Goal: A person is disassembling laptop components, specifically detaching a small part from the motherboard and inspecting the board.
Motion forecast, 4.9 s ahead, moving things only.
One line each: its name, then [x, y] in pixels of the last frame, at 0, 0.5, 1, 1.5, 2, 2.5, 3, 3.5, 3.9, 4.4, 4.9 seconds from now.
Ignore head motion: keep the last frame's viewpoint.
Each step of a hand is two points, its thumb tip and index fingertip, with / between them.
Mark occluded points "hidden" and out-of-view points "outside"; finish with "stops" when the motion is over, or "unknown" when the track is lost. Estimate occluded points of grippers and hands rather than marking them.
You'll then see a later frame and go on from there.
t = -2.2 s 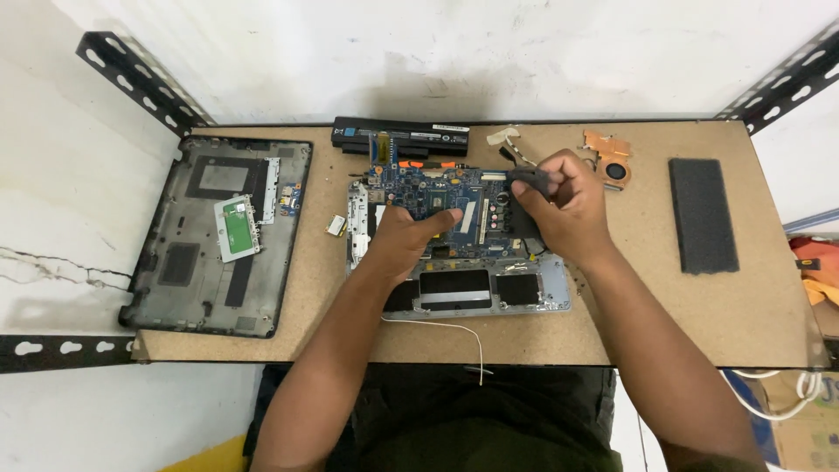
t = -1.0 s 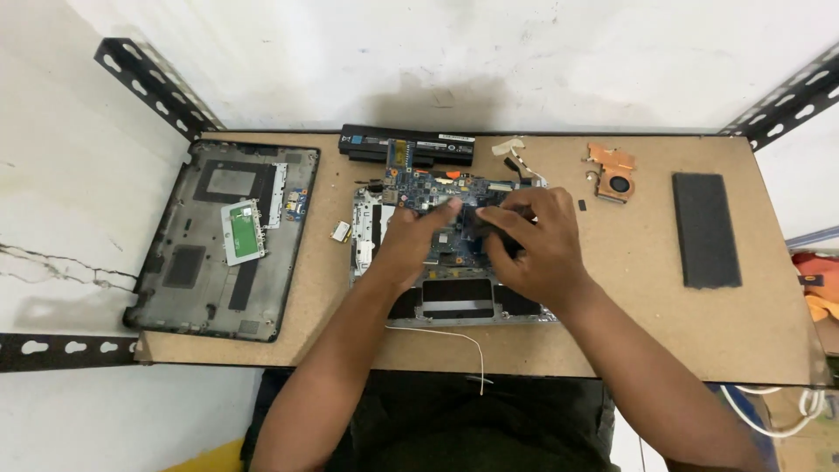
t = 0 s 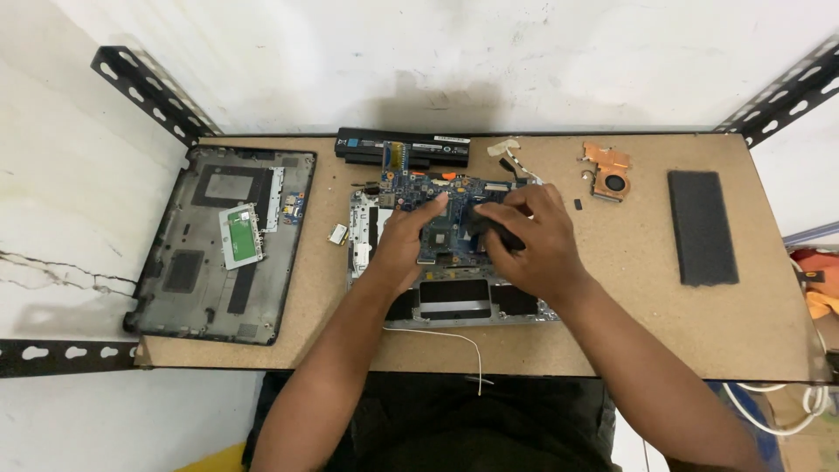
small black foam sponge: [496, 228] [482, 234] [469, 239] [481, 223] [475, 228] [476, 230] [473, 234] [479, 229] [485, 225] [491, 221] [507, 206]
left hand: [462, 202]/[449, 182] [434, 194]/[451, 183] [434, 194]/[465, 188] [438, 195]/[470, 190] [437, 194]/[472, 191] [434, 195]/[468, 190] [433, 191]/[466, 185] [432, 193]/[461, 184] [435, 188]/[445, 180] [442, 181]/[423, 188] [436, 201]/[436, 205]
right hand: [490, 224]/[476, 209] [477, 240]/[463, 227] [463, 247]/[450, 246] [484, 225]/[461, 215] [474, 236]/[453, 233] [476, 237]/[458, 234] [471, 246]/[451, 244] [474, 238]/[454, 231] [484, 232]/[461, 221] [493, 222]/[471, 209] [509, 204]/[493, 192]

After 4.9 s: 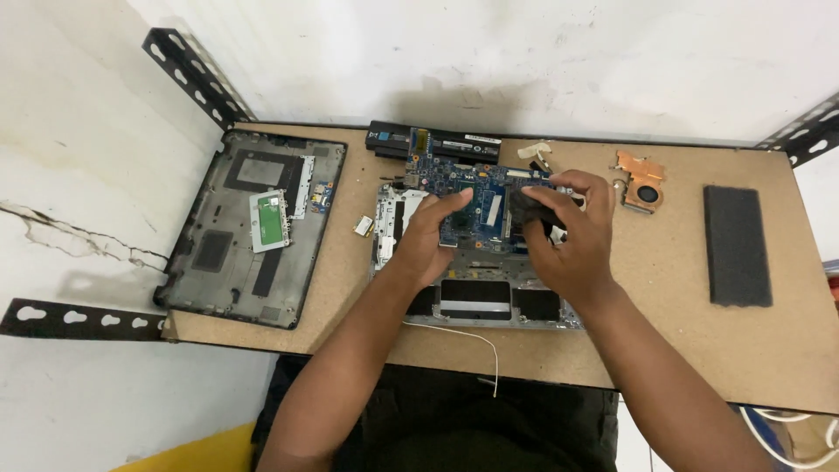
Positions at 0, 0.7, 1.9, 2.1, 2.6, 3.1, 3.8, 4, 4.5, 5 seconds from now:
blue laptop motherboard: [478, 205] [480, 191] [475, 186] [473, 189] [471, 189] [474, 192] [486, 202] stops
small black foam sponge: [536, 207] [537, 204] [545, 197] [558, 186] [562, 185] [561, 180] [511, 217] [511, 214] [529, 211] [535, 208]
left hand: [464, 198]/[463, 202] [468, 203]/[469, 193] [471, 193]/[467, 183] [460, 202]/[459, 192] [465, 196]/[461, 184] [473, 202]/[467, 189] [474, 194]/[480, 190] [473, 192]/[479, 189] [480, 195]/[482, 191] [462, 199]/[464, 203]
right hand: [539, 206]/[524, 193] [535, 204]/[522, 189] [552, 198]/[532, 182] [566, 185]/[569, 160] [551, 189]/[570, 167] [557, 185]/[570, 163] [530, 221]/[508, 220] [538, 217]/[513, 219] [544, 210]/[509, 216] [546, 208]/[515, 218]

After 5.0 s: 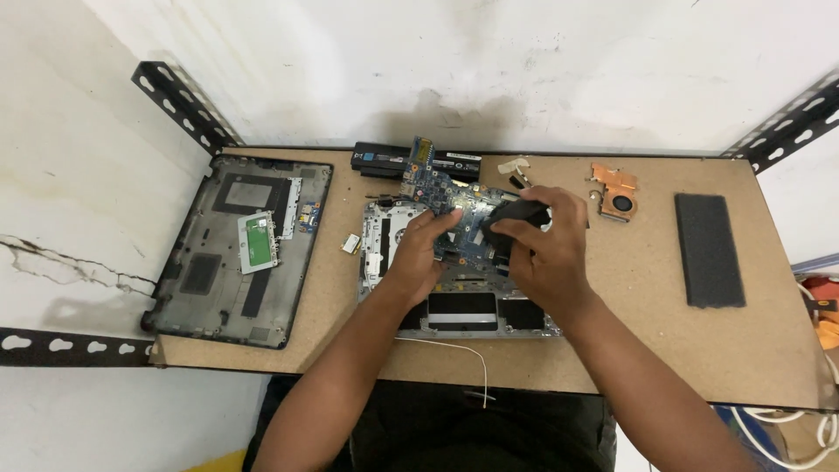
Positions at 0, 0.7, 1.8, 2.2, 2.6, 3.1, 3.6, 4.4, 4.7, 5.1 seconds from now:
blue laptop motherboard: [471, 219] [471, 219] [467, 218] [464, 217] [461, 215] [455, 212] stops
small black foam sponge: [514, 222] [509, 222] [488, 230] [485, 231] [484, 227] [482, 222] [470, 230] [477, 224] [466, 230] [487, 218]
left hand: [445, 215]/[448, 219] [460, 211]/[468, 211] [468, 208]/[468, 208] [466, 210]/[468, 204] [463, 206]/[457, 200] [461, 202]/[453, 207] [466, 211]/[462, 211] [453, 212]/[452, 210] [463, 216]/[458, 200] [458, 215]/[457, 212]
right hand: [524, 221]/[496, 231] [525, 218]/[493, 230] [488, 243]/[468, 250] [484, 254]/[466, 252] [468, 254]/[468, 248] [473, 249]/[473, 239] [475, 248]/[478, 251] [487, 234]/[485, 241] [471, 246]/[474, 248] [484, 236]/[490, 236]

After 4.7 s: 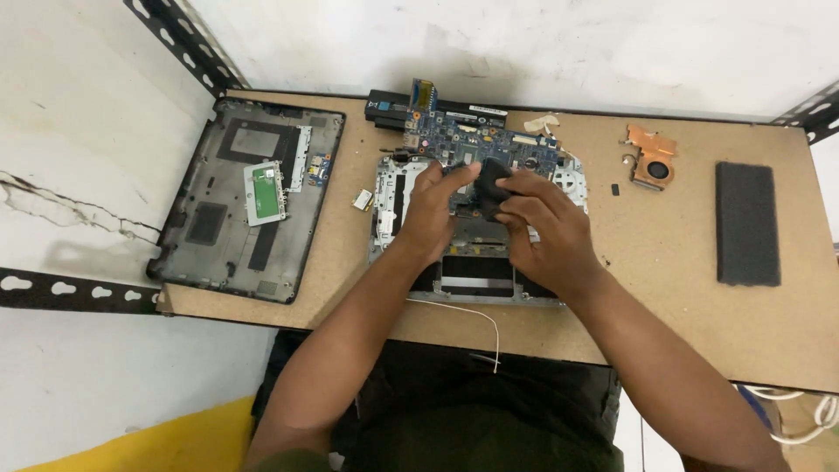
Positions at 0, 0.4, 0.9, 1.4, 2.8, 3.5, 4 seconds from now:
small black foam sponge: [492, 187] [516, 175] [495, 181] [506, 179] [506, 180] [493, 196] [484, 199]
left hand: [488, 173]/[482, 156] [482, 172]/[480, 169] [485, 167]/[481, 157] [493, 170]/[492, 157] [488, 177]/[489, 162] [479, 175]/[480, 158] [469, 172]/[472, 157]
right hand: [496, 206]/[499, 208] [511, 195]/[517, 196] [490, 211]/[495, 207] [502, 208]/[508, 211] [511, 201]/[512, 201] [492, 221]/[495, 217] [473, 229]/[486, 216]

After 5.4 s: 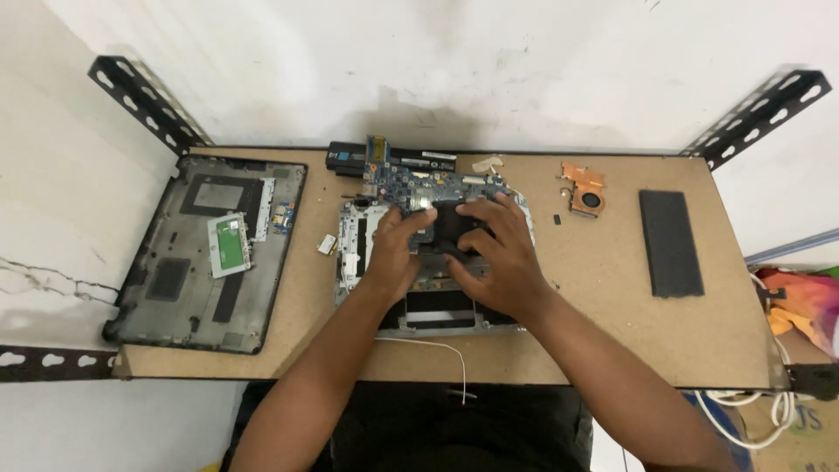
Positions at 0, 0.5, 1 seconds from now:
small black foam sponge: [452, 227] [453, 232] [436, 237]
right hand: [447, 252]/[463, 252] [444, 263]/[461, 262] [431, 264]/[448, 265]

